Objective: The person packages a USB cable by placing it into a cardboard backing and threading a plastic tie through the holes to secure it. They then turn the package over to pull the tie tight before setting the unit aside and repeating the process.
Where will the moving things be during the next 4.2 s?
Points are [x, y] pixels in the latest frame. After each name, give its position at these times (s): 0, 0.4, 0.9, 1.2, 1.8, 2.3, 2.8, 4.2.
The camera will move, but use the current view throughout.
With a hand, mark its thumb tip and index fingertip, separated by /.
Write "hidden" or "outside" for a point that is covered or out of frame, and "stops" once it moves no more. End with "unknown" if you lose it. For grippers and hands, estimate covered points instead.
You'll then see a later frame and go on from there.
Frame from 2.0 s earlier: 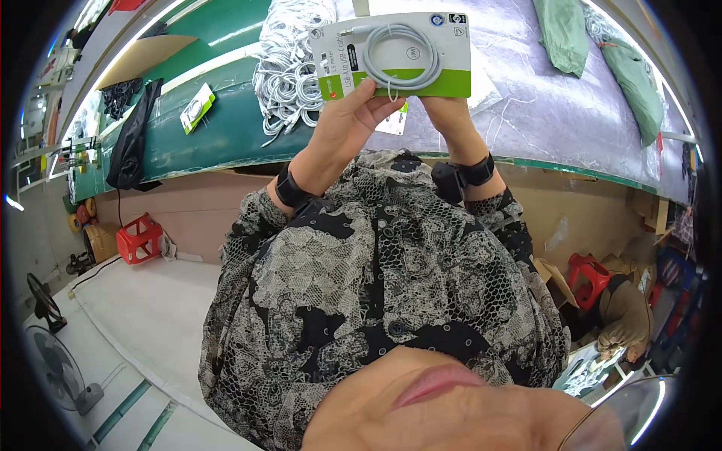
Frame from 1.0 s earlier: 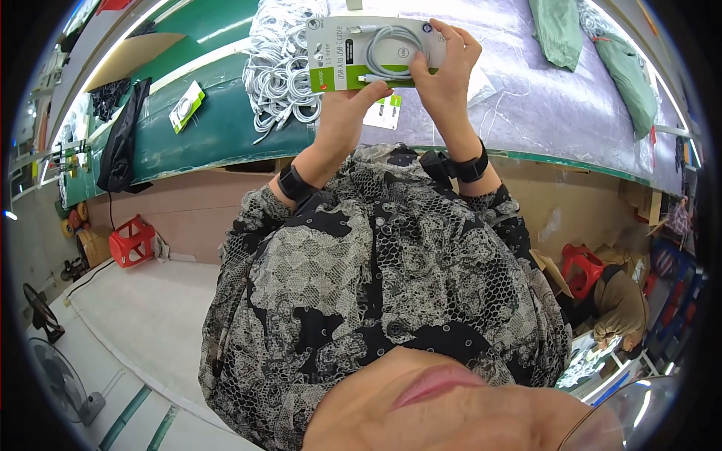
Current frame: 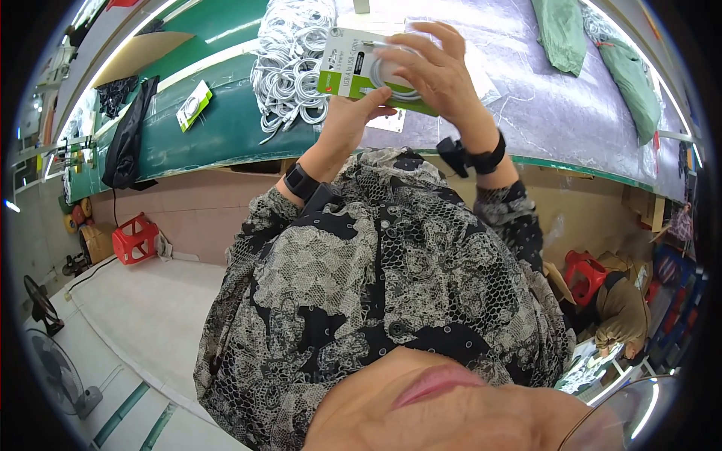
green and white backing card with coiled USB cable: [378, 71] [394, 91] [391, 87] [378, 70] [388, 83] [382, 73] [389, 49] [365, 65]
left hand: [382, 90]/[380, 75] [392, 105]/[395, 93] [382, 100]/[389, 96] [370, 86]/[375, 78] [370, 84]/[368, 87] [371, 90]/[368, 87] [376, 93]/[370, 80] [374, 89]/[372, 77]
right hand: [404, 68]/[389, 52] [398, 101]/[390, 92] [407, 67]/[398, 59] [407, 93]/[399, 83] [381, 116]/[376, 110] [430, 80]/[432, 60] [412, 70]/[418, 50] [394, 81]/[403, 54]

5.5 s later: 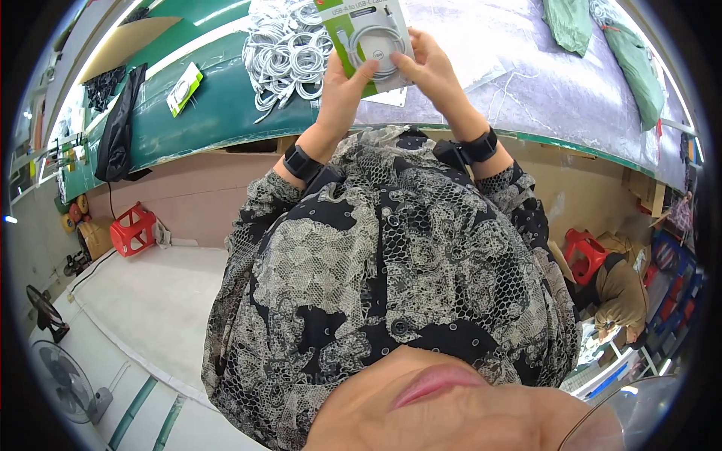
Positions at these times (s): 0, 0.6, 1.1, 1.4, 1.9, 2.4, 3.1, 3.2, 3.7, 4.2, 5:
green and white backing card with coiled USB cable: [368, 39] [355, 48] [354, 73] [347, 88] [344, 94] [348, 93] [355, 72] [359, 78] [336, 75] [363, 36] [363, 24]
white plastic tie: hidden hidden hidden hidden hidden [409, 85] [415, 81] [413, 80] [416, 76] [408, 70] [379, 55]
left hand: [366, 55]/[371, 48] [375, 76]/[380, 67] [360, 99]/[362, 86] [351, 108]/[351, 96] [346, 111]/[345, 99] [349, 114]/[347, 102] [357, 98]/[352, 81] [358, 104]/[354, 87] [344, 101]/[338, 85] [343, 48]/[361, 46] [344, 48]/[362, 43]
right hand: [393, 55]/[399, 29] [386, 72]/[389, 52] [373, 84]/[373, 69] [409, 90]/[411, 82] [436, 91]/[440, 75] [421, 87]/[422, 83] [424, 82]/[425, 79] [420, 82]/[421, 79] [425, 79]/[424, 78] [416, 79]/[413, 70] [405, 64]/[403, 60]

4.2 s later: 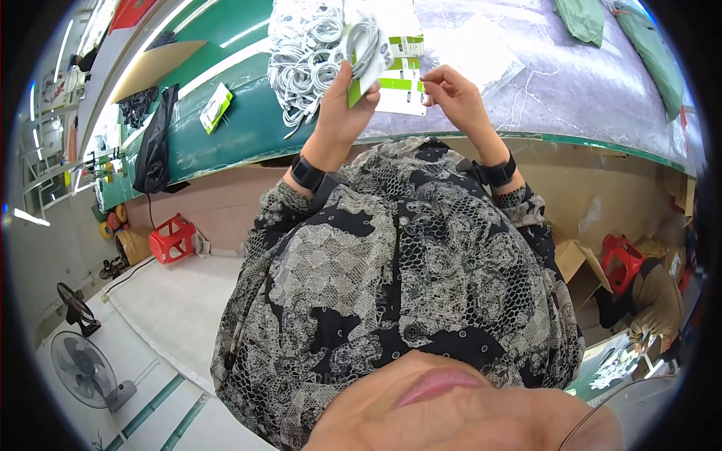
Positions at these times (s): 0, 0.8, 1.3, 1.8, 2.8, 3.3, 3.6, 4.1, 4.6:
green and white backing card with coiled USB cable: [365, 51] [360, 40] [383, 47] [368, 47] [369, 54] [357, 53] [364, 56] [369, 39] [447, 114]
white plastic tie: [417, 79] [381, 68] hidden hidden hidden [386, 85] [386, 82] [392, 90] [350, 85]
left hand: [348, 65]/[365, 61] [347, 64]/[362, 58] [370, 66]/[389, 59] [378, 71]/[377, 54] [383, 88]/[381, 70] [370, 79]/[369, 59] [371, 77]/[370, 57] [379, 83]/[374, 64] [385, 88]/[393, 75]
right hand: [427, 88]/[423, 79] [407, 74]/[404, 70] [422, 75]/[417, 64] [430, 65]/[426, 49] [393, 102]/[365, 62] [395, 93]/[377, 67] [404, 95]/[393, 86] [403, 89]/[399, 81] [438, 107]/[440, 68]

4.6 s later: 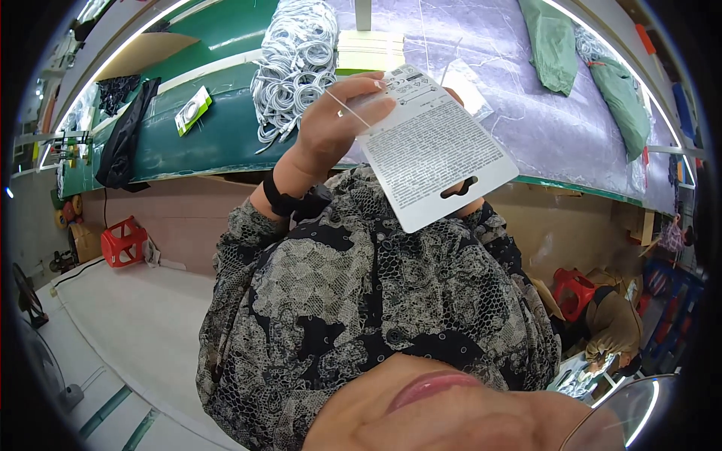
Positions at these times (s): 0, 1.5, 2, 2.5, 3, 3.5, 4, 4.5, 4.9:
green and white backing card with coiled USB cable: [431, 147] [437, 166] [415, 111] [376, 48] [371, 47] [375, 51] [374, 53] [368, 51] [359, 53]
white plastic tie: [347, 108] [348, 121] [376, 106] [405, 92] [396, 87] [393, 87] [392, 90] [386, 90] [381, 92]
left hand: [380, 117]/[393, 106] [397, 125]/[409, 111] [386, 109]/[391, 93] [384, 92]/[378, 72] [376, 88]/[371, 70] [378, 92]/[371, 72] [377, 96]/[371, 75] [371, 92]/[369, 73] [368, 90]/[367, 73]
right hand: [423, 140]/[430, 106] [437, 149]/[438, 125] [433, 133]/[435, 113] [422, 103]/[422, 89] [420, 105]/[415, 89] [413, 103]/[408, 91] [412, 99]/[407, 88] [401, 96]/[399, 84] [400, 97]/[397, 87]

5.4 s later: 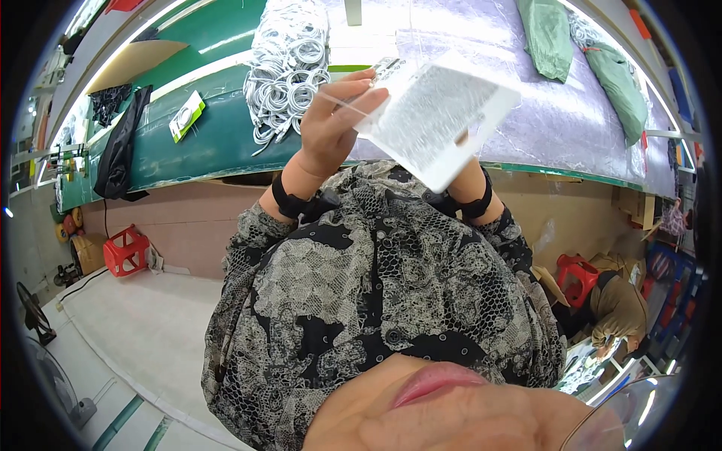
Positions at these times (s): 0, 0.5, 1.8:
green and white backing card with coiled USB cable: [434, 118] [437, 140] [388, 61]
white plastic tie: [343, 104] [358, 133] [397, 111]
left hand: [375, 107]/[383, 93] [383, 121]/[401, 114] [377, 111]/[376, 87]
right hand: [409, 130]/[408, 110] [431, 156]/[433, 133] [406, 124]/[404, 111]

